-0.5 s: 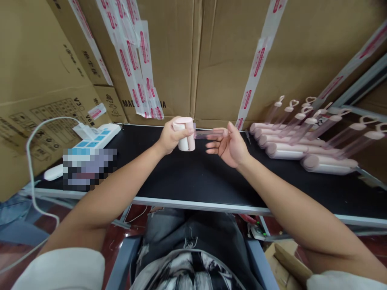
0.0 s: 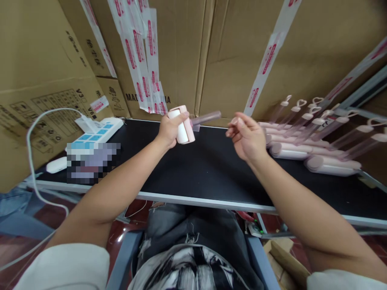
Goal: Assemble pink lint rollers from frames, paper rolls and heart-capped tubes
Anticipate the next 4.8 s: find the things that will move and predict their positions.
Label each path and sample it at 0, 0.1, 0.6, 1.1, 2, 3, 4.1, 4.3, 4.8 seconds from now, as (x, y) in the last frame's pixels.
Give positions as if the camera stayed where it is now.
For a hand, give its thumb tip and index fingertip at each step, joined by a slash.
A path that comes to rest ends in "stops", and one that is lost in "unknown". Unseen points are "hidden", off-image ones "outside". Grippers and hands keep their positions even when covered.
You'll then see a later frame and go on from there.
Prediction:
white paper roll: (179, 128) (172, 123) (176, 130) (192, 153) (186, 139) (201, 128) (213, 123) stops
pink roller frame: (188, 125) (181, 119) (185, 130) (197, 162) (206, 152) (202, 155) stops
translucent purple handle tube: (206, 118) (198, 112) (201, 130) (214, 172) (208, 170) (198, 171) stops
pink heart cap: (233, 122) (242, 121) (209, 139) (207, 140) (203, 141) stops
round pink end cap: hidden hidden hidden hidden hidden (182, 152) (182, 152) (182, 152) (190, 138)
left hand: (191, 113)/(184, 116) (183, 108)/(178, 113) (189, 118)/(183, 117) (213, 155)/(204, 138) (202, 131)/(194, 127) (198, 120)/(188, 121) (183, 142)/(177, 146) (181, 150)/(181, 147) (193, 139)/(188, 141)
right hand: (237, 120)/(235, 118) (237, 120)/(238, 116) (206, 144)/(208, 142) (203, 141)/(204, 139) (213, 146)/(220, 140) (205, 136)/(205, 129) (221, 123)/(222, 121) stops

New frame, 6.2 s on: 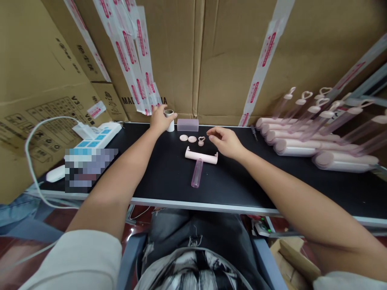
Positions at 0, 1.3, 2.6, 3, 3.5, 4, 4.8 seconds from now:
pink roller frame: (201, 156) (197, 144) (191, 132) (196, 131) (192, 130) (188, 129) (188, 129)
translucent purple handle tube: (197, 173) (210, 148) (211, 136) (208, 136) (208, 133) (211, 114) (192, 122)
pink heart cap: (201, 141) (201, 141) (201, 141) (201, 141) (201, 141) (179, 123) (182, 133)
left hand: (174, 115)/(167, 107) (202, 146)/(206, 146) (187, 130)/(188, 130) (197, 141)/(192, 133) (199, 131)/(194, 131) (183, 129)/(182, 125) (185, 141)/(184, 130)
right hand: (209, 137)/(206, 135) (201, 152)/(201, 150) (211, 142)/(214, 140) (209, 142)/(213, 141) (208, 140)/(213, 139) (201, 114)/(206, 124) (186, 127)/(192, 128)

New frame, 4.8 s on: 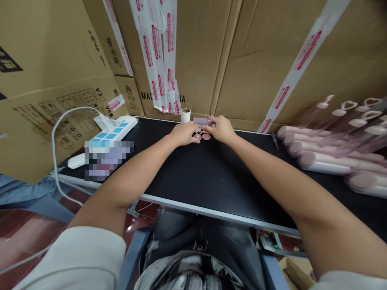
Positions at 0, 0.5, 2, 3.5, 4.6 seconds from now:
translucent purple roller cover: hidden hidden hidden (241, 128) (229, 128)
white paper roll: (370, 188) (370, 188) outside (272, 131) (246, 129)
pink roller frame: (370, 179) (370, 179) (378, 178) (270, 122) (253, 128)
translucent purple handle tube: hidden hidden hidden (304, 116) (281, 129)
pink heart cap: hidden hidden hidden (336, 103) (318, 126)
left hand: (199, 141)/(199, 130) (199, 137)/(198, 124) (207, 122)/(205, 114) (238, 133)/(240, 125) (190, 108)/(185, 110)
right hand: (202, 127)/(208, 128) (204, 126)/(209, 129) outside (289, 115)/(288, 122) (308, 117)/(287, 126)

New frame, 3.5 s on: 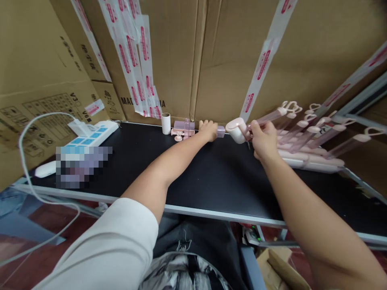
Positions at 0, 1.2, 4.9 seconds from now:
white paper roll: (166, 123) (167, 124) (176, 120)
white paper roll: (236, 133) (208, 133) (235, 158)
pink roller frame: (239, 126) (218, 132) (233, 153)
translucent purple handle tube: (263, 120) (242, 131) (234, 136)
pink heart cap: (284, 110) (267, 129) (232, 119)
left hand: (216, 136)/(217, 128) (170, 113)/(166, 115) unknown
right hand: (252, 119)/(253, 125) (259, 121)/(247, 129) (227, 117)/(231, 131)

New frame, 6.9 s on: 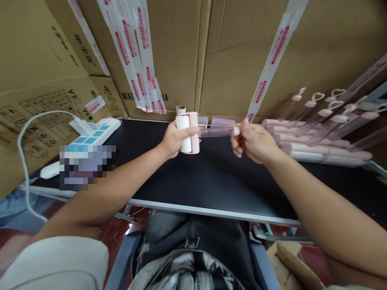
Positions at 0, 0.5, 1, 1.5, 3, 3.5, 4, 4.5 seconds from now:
white paper roll: (184, 134) (177, 128) (191, 147) (197, 157) (199, 135) (200, 136) (200, 136) (194, 127)
pink roller frame: (195, 133) (187, 127) (201, 153) (201, 167) (201, 164) stops
translucent purple handle tube: (216, 131) (208, 123) (220, 165) (209, 189) (215, 181) stops
pink heart cap: (238, 130) (257, 122) (232, 146) stops
round pink end cap: hidden hidden hidden hidden hidden hidden (217, 139) (231, 136)
left hand: (201, 129)/(194, 127) (190, 119)/(185, 120) (211, 151)/(205, 145) (212, 168)/(210, 159) (200, 135)/(185, 125) (201, 135)/(185, 127) (202, 137)/(184, 126) (195, 124)/(179, 122)
right hand: (241, 119)/(232, 136) (255, 113)/(258, 119) (225, 131)/(226, 133) (212, 160)/(214, 150) (210, 147)/(203, 138) (213, 143)/(205, 137) (213, 143)/(206, 138) (229, 135)/(230, 134)

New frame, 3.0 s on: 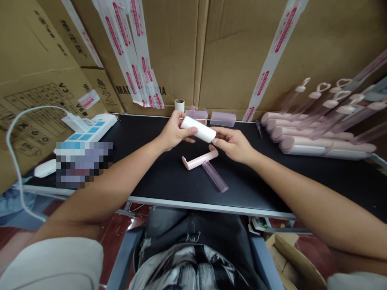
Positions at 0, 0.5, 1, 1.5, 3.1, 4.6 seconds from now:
white paper roll: (198, 130) (200, 130) (200, 131) (194, 121) (253, 103) (251, 113)
pink roller frame: (200, 160) (200, 160) (200, 160) (200, 160) (200, 160) (229, 120)
translucent purple handle tube: (215, 176) (215, 176) (215, 176) (215, 176) (215, 176) (240, 127)
round pink end cap: hidden hidden (218, 133) (231, 130) (234, 133) (234, 133)
left hand: (200, 130)/(184, 119) (200, 129)/(184, 121) (202, 132)/(183, 121) (194, 117)/(177, 116) (229, 120)/(220, 124) (239, 117)/(241, 117)
right hand: (210, 142)/(203, 133) (214, 138)/(205, 132) (214, 137)/(206, 132) (229, 129)/(230, 129) (261, 93)/(263, 86) (235, 134)/(231, 128)

